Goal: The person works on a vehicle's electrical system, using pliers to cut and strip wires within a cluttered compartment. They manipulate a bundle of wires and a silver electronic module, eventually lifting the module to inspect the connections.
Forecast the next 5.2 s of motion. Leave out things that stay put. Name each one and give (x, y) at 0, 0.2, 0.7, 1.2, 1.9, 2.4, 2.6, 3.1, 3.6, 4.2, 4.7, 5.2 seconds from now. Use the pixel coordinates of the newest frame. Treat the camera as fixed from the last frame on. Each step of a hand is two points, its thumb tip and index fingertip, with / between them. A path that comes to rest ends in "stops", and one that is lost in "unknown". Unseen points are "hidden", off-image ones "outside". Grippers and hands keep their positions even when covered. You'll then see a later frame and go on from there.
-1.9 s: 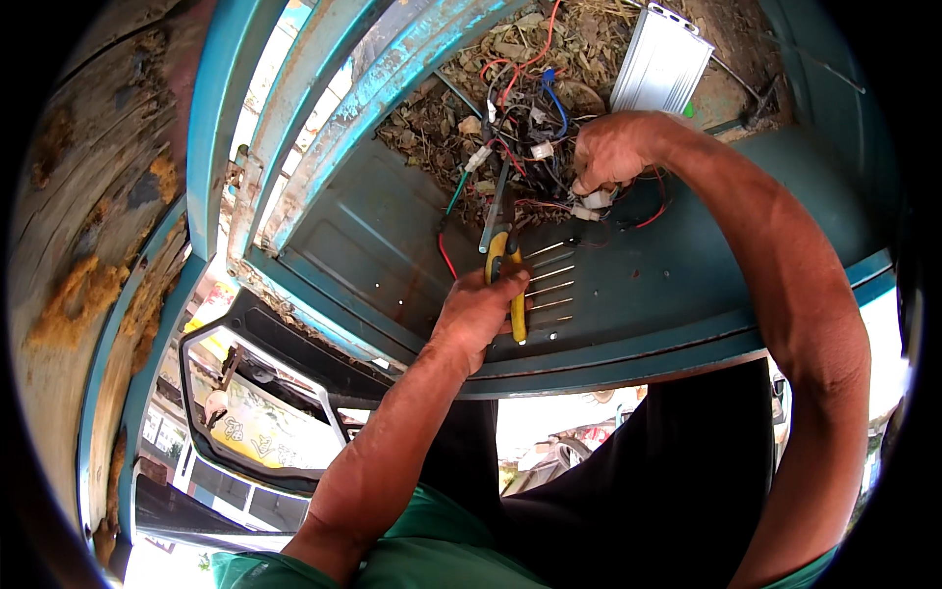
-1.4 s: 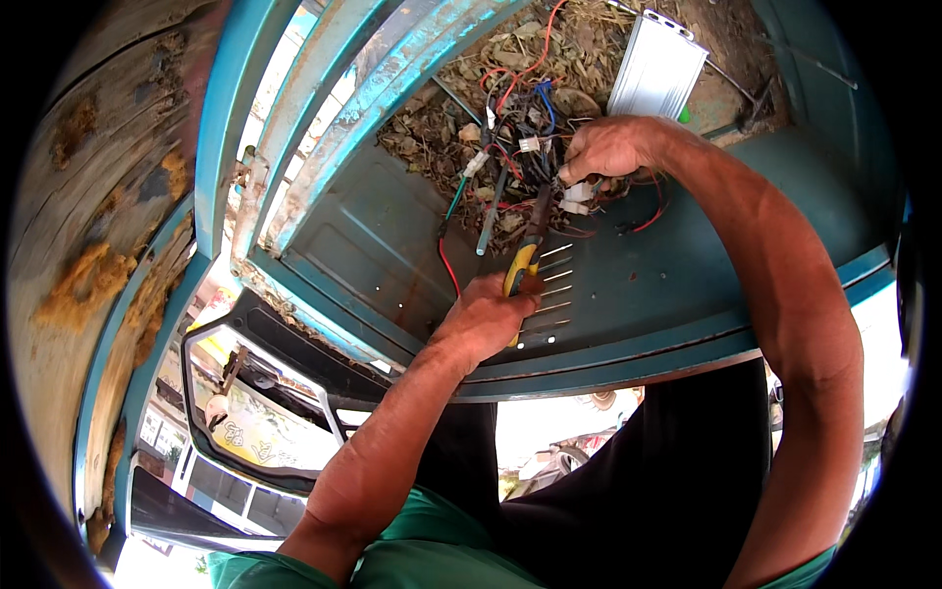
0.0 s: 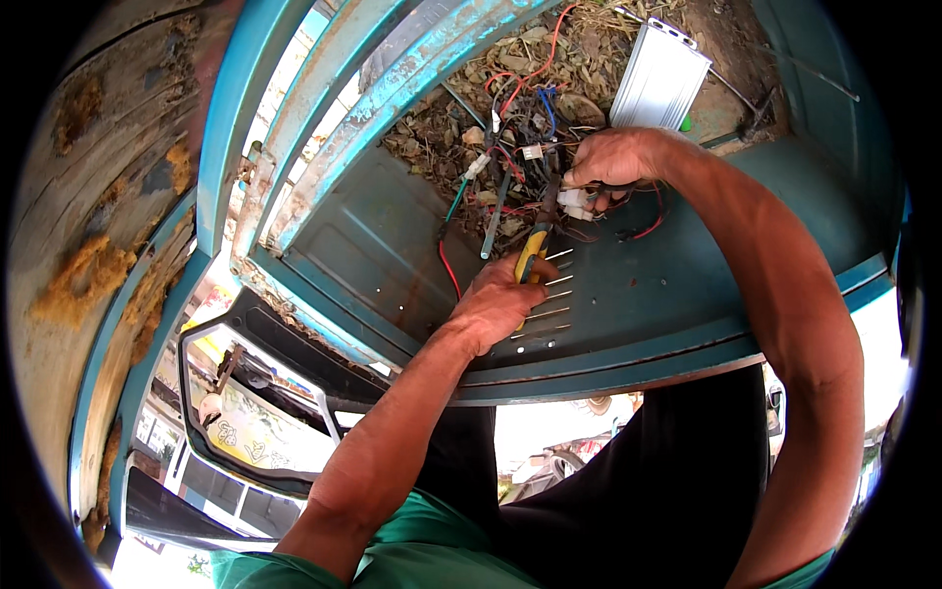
left hand: (545, 293)/(545, 273) (547, 277)/(536, 267) (538, 287)/(530, 271) (539, 284)/(530, 264) (550, 260)/(552, 255) (546, 272)/(541, 258) (537, 274)/(528, 256) (539, 280)/(533, 261) (549, 279)/(550, 262) (561, 283)/(561, 265) (556, 272)/(572, 261) (552, 264)/(571, 255)
right hand: (563, 182)/(578, 199) (564, 188)/(582, 199) (580, 200)/(590, 195) (614, 191)/(610, 183) (593, 172)/(593, 162) (567, 167)/(582, 163) (575, 187)/(585, 175) (576, 192)/(577, 189) (570, 185)/(560, 181) (531, 122)/(558, 164) (536, 128)/(549, 146) (532, 132)/(549, 157)

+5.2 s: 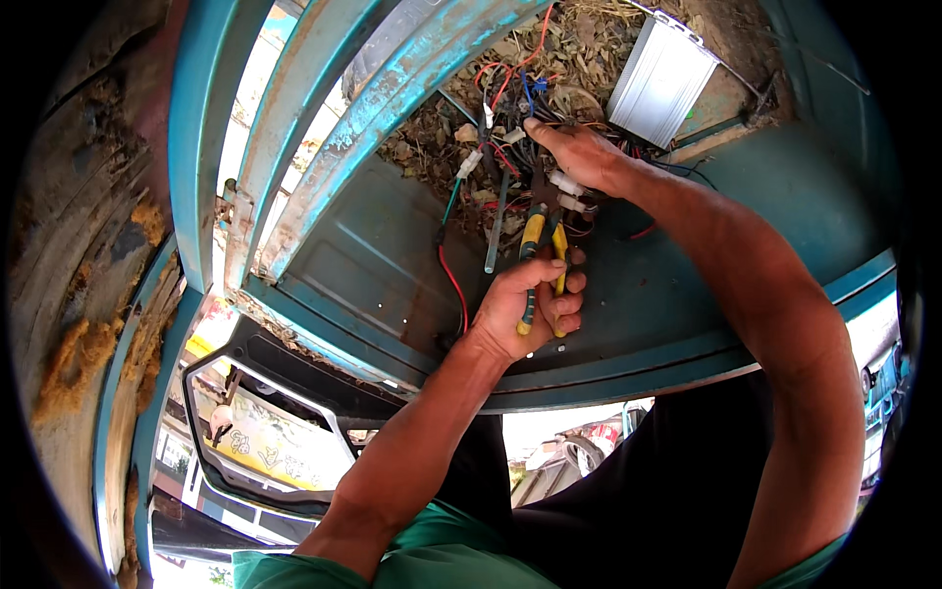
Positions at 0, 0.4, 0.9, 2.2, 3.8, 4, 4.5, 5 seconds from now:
yellow-handled pliers: (543, 240) (543, 246) (535, 260) (537, 244) (557, 245) (552, 237) (544, 233) (556, 242)
wire bundle with white connectors: (556, 165) (567, 169) (566, 172) stops
left hand: (557, 267)/(576, 255) (550, 285)/(547, 272) (546, 306)/(551, 286) (541, 280)/(519, 241) (575, 278)/(572, 255) (568, 274)/(558, 240) (567, 271)/(562, 263) (577, 282)/(580, 264)
right hand: (527, 127)/(546, 150) (570, 187)/(580, 180) (579, 199)/(591, 174) (580, 191)/(594, 182) (574, 168)/(596, 180) (573, 165)/(591, 178) (567, 165)/(577, 177) (538, 108)/(545, 150)

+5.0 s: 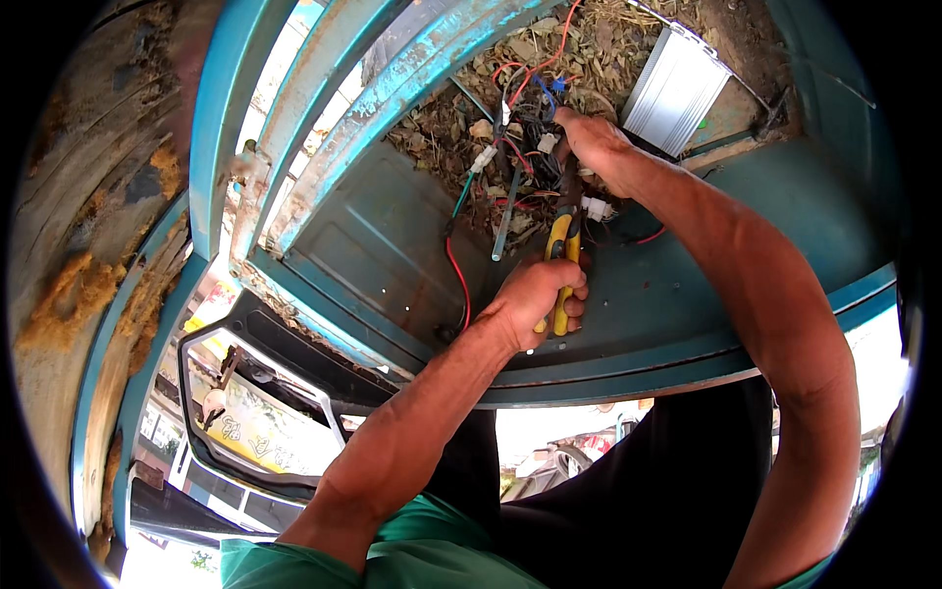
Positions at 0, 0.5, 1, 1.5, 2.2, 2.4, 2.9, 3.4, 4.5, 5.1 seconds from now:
left hand: (582, 281)/(586, 265) (582, 277)/(593, 265) (567, 279)/(568, 264) (574, 273)/(581, 258) (561, 271)/(570, 243) (567, 271)/(567, 247) (569, 270)/(569, 245) (559, 288)/(564, 250) (562, 281)/(569, 252) (558, 263)/(574, 245)
right hand: (553, 109)/(558, 151) (547, 118)/(554, 161) (577, 169)/(589, 180) (598, 177)/(596, 166) (604, 166)/(607, 167) (588, 155)/(604, 172) (578, 160)/(603, 177) (585, 169)/(591, 164) (585, 151)/(605, 150) (599, 182)/(595, 161)

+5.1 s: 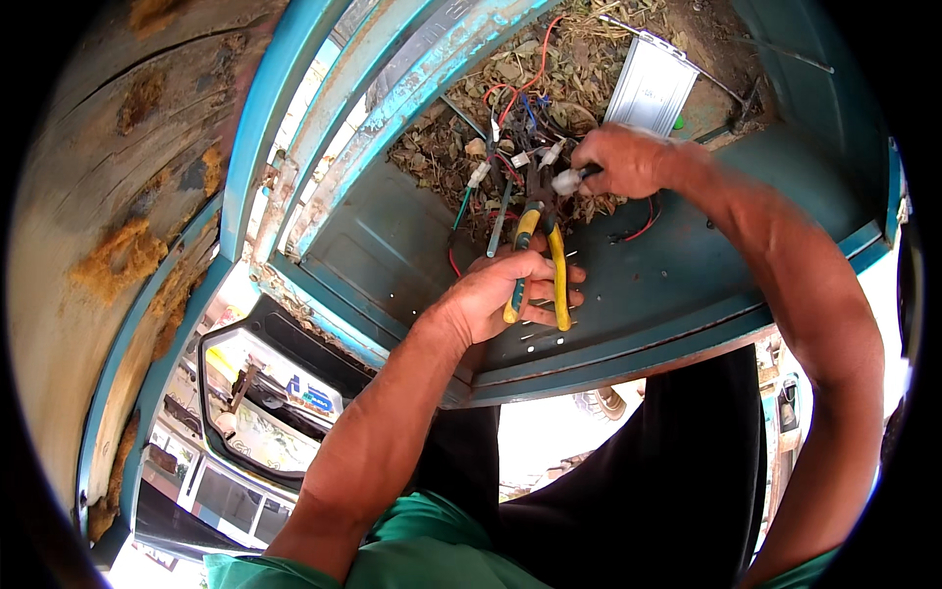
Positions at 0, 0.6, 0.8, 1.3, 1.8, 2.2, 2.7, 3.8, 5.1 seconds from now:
yellow-handled pliers: (539, 240) (547, 248) (554, 246) (556, 240) (564, 228) (564, 224) (555, 230) (545, 236) (558, 259)
silver electronic module: (649, 88) (649, 88) (649, 88) (649, 88) (649, 88) (649, 88) (656, 70) (649, 82) (658, 68)
wire bundle with white connectors: (570, 172) (573, 160) (575, 160) (576, 157) (578, 155) (578, 156) (577, 159) (549, 166) (566, 154)
left hand: (550, 262)/(566, 247) (553, 297)/(556, 263) (562, 295)/(560, 260) (563, 285)/(557, 240) (576, 271)/(574, 234) (573, 265)/(574, 224) (561, 270)/(566, 230) (558, 274)/(512, 225) (548, 295)/(534, 275)
right hand: (587, 188)/(582, 169) (579, 159)/(597, 169) (580, 163)/(597, 175) (576, 149)/(593, 176) (579, 144)/(589, 173) (583, 141)/(588, 171) (581, 148)/(593, 162) (557, 171)/(566, 162) (572, 138)/(589, 149)

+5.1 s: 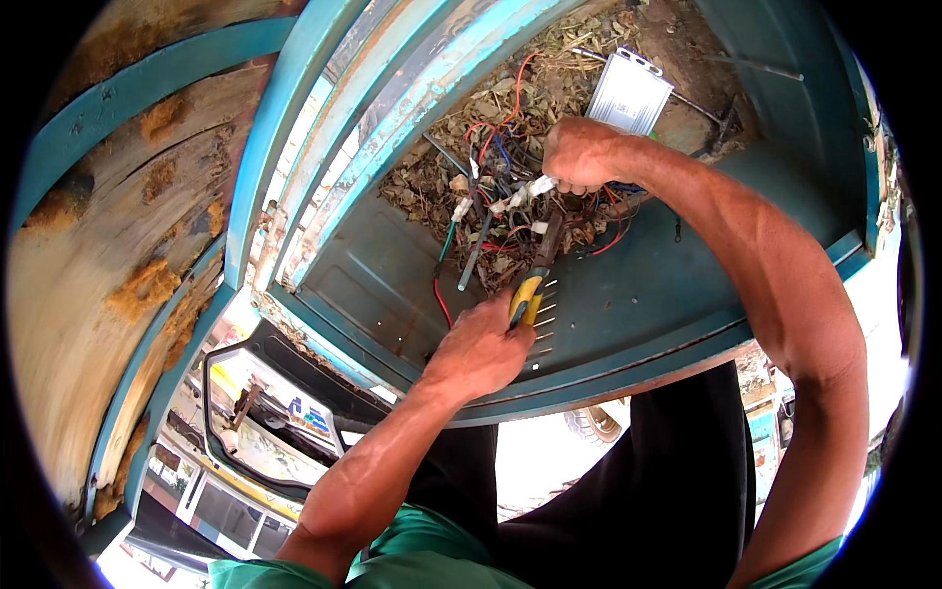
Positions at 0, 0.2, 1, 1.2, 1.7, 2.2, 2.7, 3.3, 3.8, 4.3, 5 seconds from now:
yellow-handled pliers: (530, 289) (482, 247) (459, 170) stops
silver electronic module: (629, 96) (627, 94) (627, 94) (627, 94) (629, 91) (631, 72) (635, 75) (634, 88) (620, 106) (617, 118) (614, 116)
wire bundle with white connectors: (543, 187) (539, 188) (566, 186) (557, 189) (562, 172) (552, 161) (546, 163) (539, 151) (558, 197) (568, 217) (560, 206)
left hand: (522, 322)/(511, 304) (462, 300)/(467, 272) (563, 194)/(534, 167) (551, 203)/(522, 189) (503, 199)/(489, 200) (538, 164)/(537, 155) (529, 166)/(530, 165) (521, 170)/(519, 167) (528, 211)/(543, 196) (530, 242)/(549, 230) (530, 222)/(543, 211)
right hand: (547, 171)/(566, 180) (545, 168)/(549, 177) (543, 178)/(562, 184) (536, 181)/(562, 189) (560, 136)/(574, 147) (541, 135)/(562, 149) (539, 149)/(541, 136) (526, 139)/(537, 138) (533, 229)/(546, 216) (548, 248)/(549, 254) (544, 239)/(541, 244)

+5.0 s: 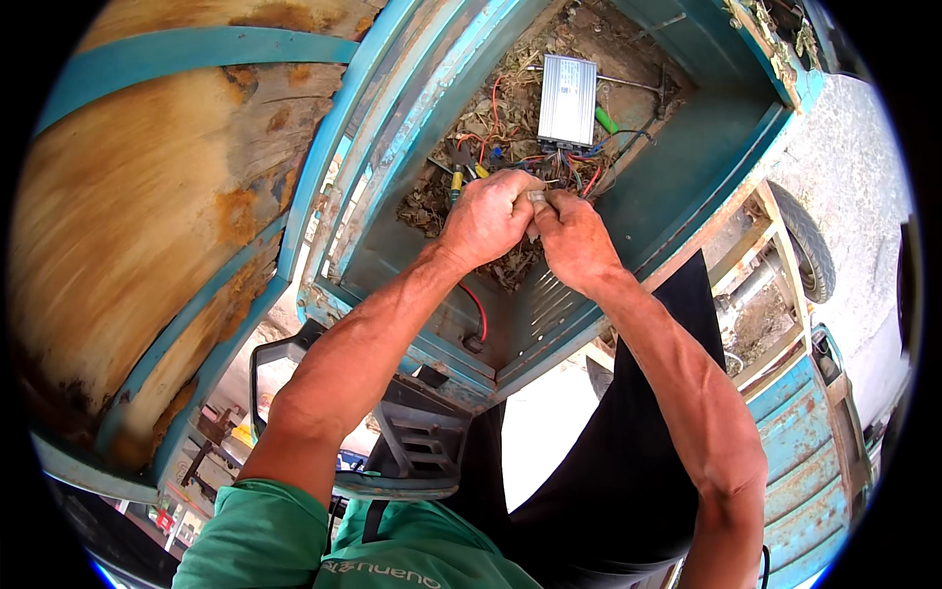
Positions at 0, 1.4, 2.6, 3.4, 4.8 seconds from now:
yellow-handled pliers: (467, 174) (478, 223) (478, 248) (484, 240) (422, 245)
silver electronic module: (567, 100) (576, 88) (568, 85) (571, 87) (544, 121)
wire bundle with white connectors: (546, 177) (554, 160) (536, 157) (536, 159) (511, 190)
left hand: (526, 195)/(534, 185) (480, 242)/(472, 249) (459, 318)/(480, 280) (454, 305)/(482, 292) (411, 288)/(409, 289)
right hand: (539, 202)/(540, 214) (550, 180)/(549, 159) (536, 171)/(528, 158) (534, 182)/(531, 162) (525, 213)/(518, 201)

